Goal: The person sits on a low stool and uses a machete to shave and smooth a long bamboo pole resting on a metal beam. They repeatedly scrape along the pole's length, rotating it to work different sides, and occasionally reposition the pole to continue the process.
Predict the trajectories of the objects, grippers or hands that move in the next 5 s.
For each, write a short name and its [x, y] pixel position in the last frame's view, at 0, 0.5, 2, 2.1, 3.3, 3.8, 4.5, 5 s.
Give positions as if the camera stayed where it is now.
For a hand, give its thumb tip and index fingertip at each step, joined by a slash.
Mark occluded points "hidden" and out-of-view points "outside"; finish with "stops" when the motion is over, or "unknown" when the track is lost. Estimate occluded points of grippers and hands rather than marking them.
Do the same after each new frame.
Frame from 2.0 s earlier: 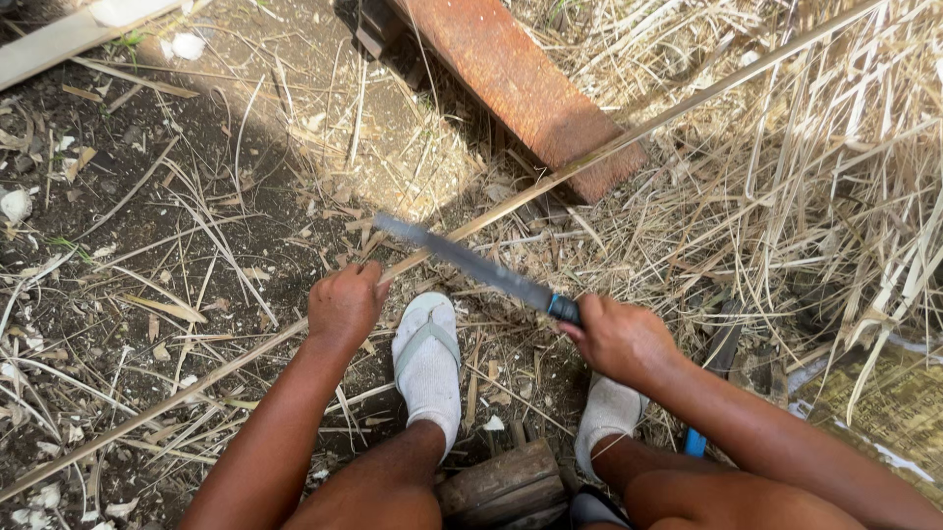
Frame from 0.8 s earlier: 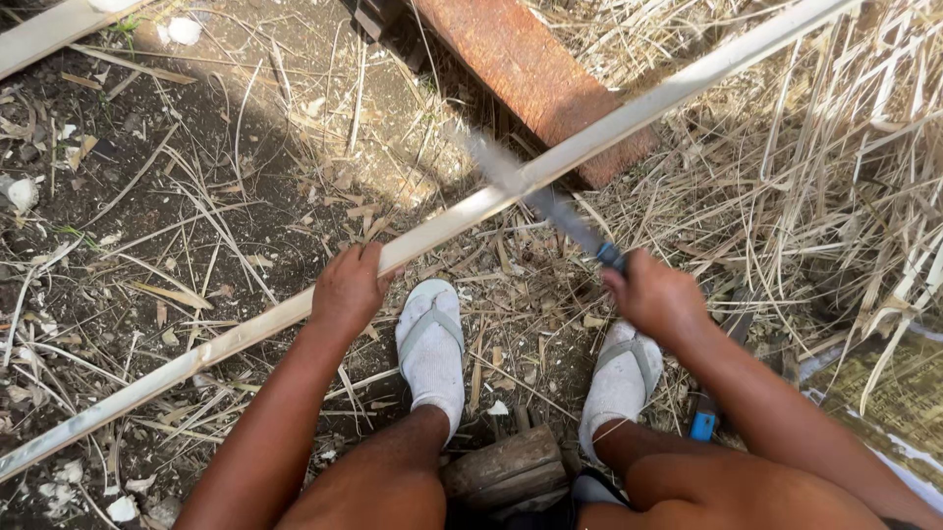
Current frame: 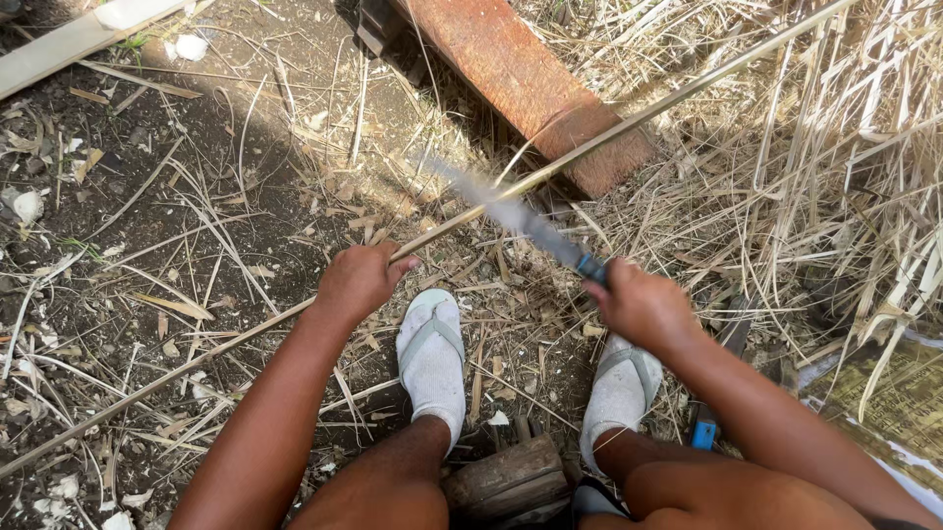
machete with black and blue handle: [533, 228] [680, 149] [696, 148] [853, 93] [678, 156] [665, 124] [541, 260] [705, 172]
long bamboo strip with green patches: [413, 247] [356, 280] [305, 329] [303, 330] [327, 320] [335, 318] [325, 327] [305, 351]
left hand: [420, 263]/[397, 263] [361, 293]/[343, 296] [352, 328]/[333, 289] [354, 327]/[344, 307] [376, 314]/[355, 288] [386, 308]/[360, 292] [362, 307]/[355, 310] [341, 345]/[323, 310]
right hand: [593, 275]/[625, 275] [685, 223]/[706, 243] [719, 223]/[741, 240] [802, 182]/[812, 212] [699, 243]/[724, 259] [686, 216]/[713, 232] [618, 310]/[653, 306] [725, 249]/[754, 261]

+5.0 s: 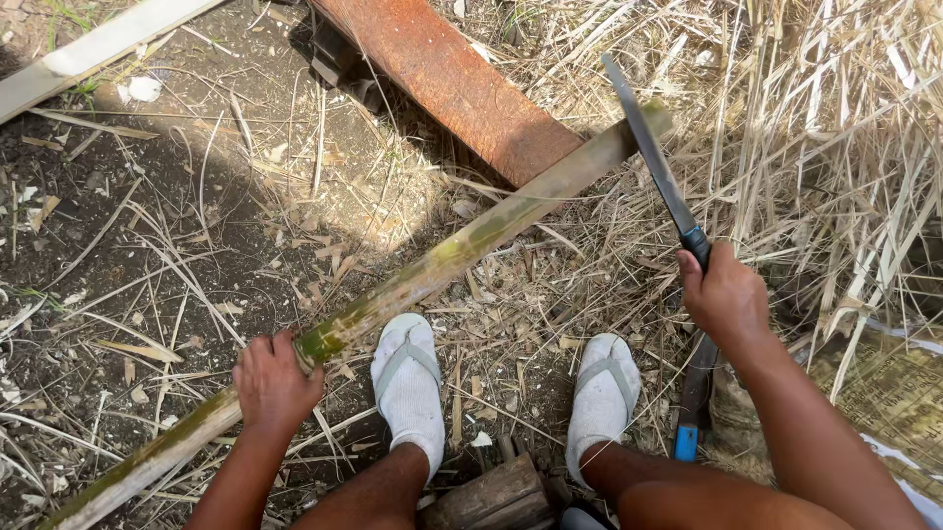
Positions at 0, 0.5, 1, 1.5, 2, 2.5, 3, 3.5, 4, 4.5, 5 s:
machete with black and blue handle: [660, 174] [661, 108] [723, 77] [726, 91] [598, 87] [538, 175] [492, 257] [581, 190] [633, 159] [541, 198] [661, 152]
long bamboo strip with green patches: [273, 375] [274, 363] [266, 378] [264, 368] [266, 375] [273, 362] [265, 365] [248, 370] [370, 273] [403, 266] [405, 273]
left hand: [310, 366]/[290, 332] [388, 323]/[364, 297] [376, 327]/[364, 300] [375, 330]/[363, 295] [381, 310]/[357, 301] [391, 306]/[366, 289] [383, 308]/[356, 294] [304, 361]/[283, 337] [313, 354]/[288, 323] [354, 327]/[329, 312] [355, 340]/[329, 318]
right hand: [683, 249]/[712, 258] [676, 183]/[703, 194] [715, 150]/[733, 179] [712, 184]/[730, 215] [628, 184]/[654, 198] [610, 221]/[642, 219] [567, 284]/[599, 279] [618, 271]/[642, 257] [652, 232]/[647, 238] [575, 250]/[580, 262] [623, 216]/[633, 230]

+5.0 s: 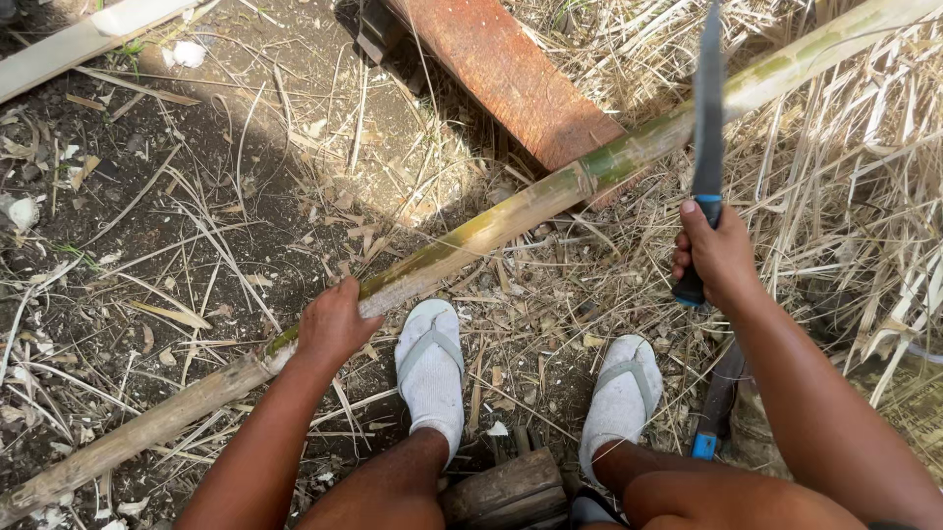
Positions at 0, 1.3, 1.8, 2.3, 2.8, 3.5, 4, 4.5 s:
machete with black and blue handle: [707, 155] [654, 180] [599, 209] [686, 175] [671, 162] [664, 161] [617, 187] [706, 161]
long bamboo strip with green patches: [435, 261] [443, 257] [440, 255] [433, 253] [432, 259] [449, 244] [458, 246] [454, 250]
left hand: [381, 323]/[357, 300] [386, 320]/[370, 300] [401, 310]/[388, 281] [326, 351]/[307, 325] [334, 340]/[314, 322] [367, 315]/[349, 291] [383, 307]/[367, 285] [375, 314]/[363, 294]
right hand: [662, 217]/[670, 232] [648, 262]/[658, 257] [616, 285]/[625, 276] [657, 251]/[671, 249] [642, 234]/[657, 236] [628, 259]/[637, 251] [632, 260]/[642, 254] [665, 227]/[677, 228]

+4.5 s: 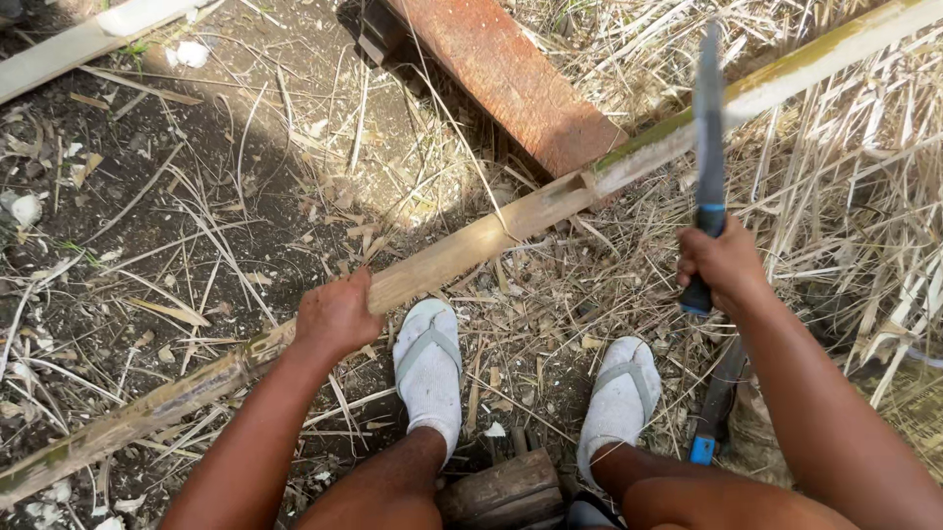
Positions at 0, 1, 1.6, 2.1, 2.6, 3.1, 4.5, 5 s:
machete with black and blue handle: [710, 165] [609, 197] [643, 187] [609, 192] [567, 215] [694, 160] [650, 182] [552, 225]
long bamboo strip with green patches: [457, 250] [469, 251] [516, 192] [592, 187] [612, 159] [606, 173] [604, 162] [613, 156]
left hand: [377, 314]/[366, 293] [386, 320]/[387, 300] [371, 329]/[347, 268] [427, 307]/[408, 257] [377, 312]/[346, 305] [374, 316]/[348, 307] [377, 327]/[357, 313] [379, 322]/[364, 306]
right hand: [668, 230]/[680, 232] [624, 271]/[639, 266] [631, 263]/[647, 259] [613, 271]/[626, 265] [616, 283]/[627, 276] [661, 242]/[670, 238] [623, 275]/[634, 267] [602, 303]/[611, 290]

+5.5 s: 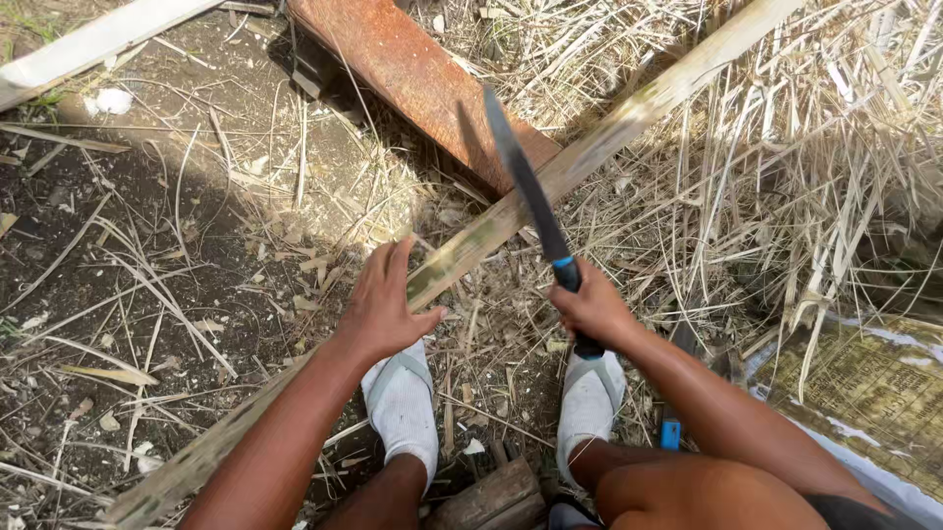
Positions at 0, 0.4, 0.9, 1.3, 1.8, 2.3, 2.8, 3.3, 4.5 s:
machete with black and blue handle: [542, 218] [603, 209] [590, 208] [524, 223] [545, 204] [481, 281] [526, 232] [512, 252] [743, 164]
long bamboo strip with green patches: [604, 140] [616, 137] [615, 129] [618, 119] [572, 151] [582, 140] [579, 147] [588, 140] [617, 100]
left hand: [438, 317]/[399, 241] [299, 399]/[269, 385] [342, 363]/[313, 346] [305, 374]/[281, 374] [315, 372]/[295, 368] [318, 368]/[298, 354] [316, 382]/[303, 366] [315, 378]/[305, 362] [451, 337]/[436, 279]
right hand: [546, 299]/[557, 291] [596, 280]/[611, 278] [593, 277]/[607, 271] [554, 293]/[566, 284] [538, 291]/[554, 285] [535, 326]/[545, 319] [548, 293]/[562, 289] [543, 326]/[554, 319] [667, 249]/[684, 251]

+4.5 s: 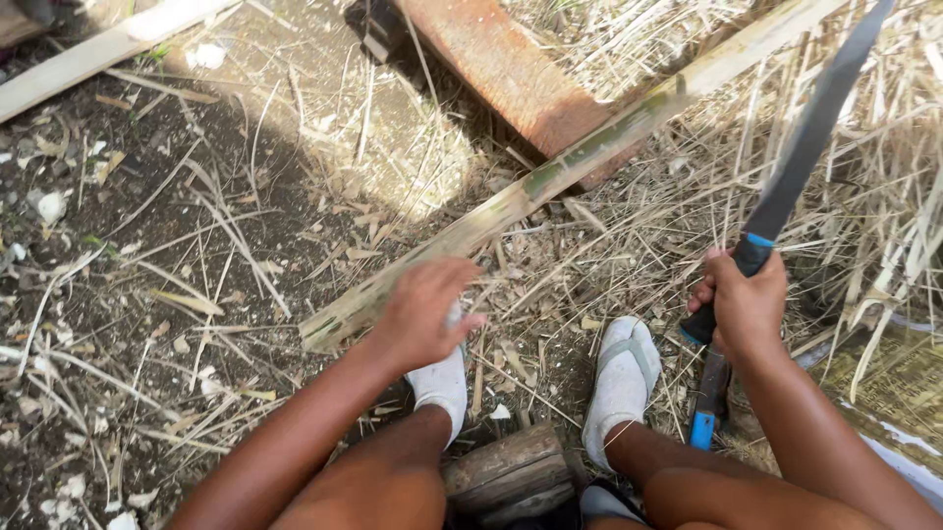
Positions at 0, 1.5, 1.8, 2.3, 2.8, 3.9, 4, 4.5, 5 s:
machete with black and blue handle: [793, 169] [657, 173] [614, 184] [503, 136] outside [495, 139] [519, 150] [663, 168] [652, 176]
long pale bamboo strip: [103, 50] [103, 50] [103, 50] [103, 50] [103, 50] [137, 55] [119, 83] [508, 213] [758, 133]
left hand: [482, 324]/[471, 266] [483, 241]/[468, 203] [435, 244]/[424, 216] [366, 137]/[353, 115] outside outside outside [343, 275]/[327, 237] [538, 240]/[504, 127]
right hand: [706, 253]/[724, 257] [651, 240]/[664, 237] [624, 258]/[638, 254] [546, 212]/[559, 188] [339, 47]/[355, 22] [528, 203]/[540, 176] [561, 219]/[573, 202] [672, 247]/[679, 247] [660, 240]/[665, 225]

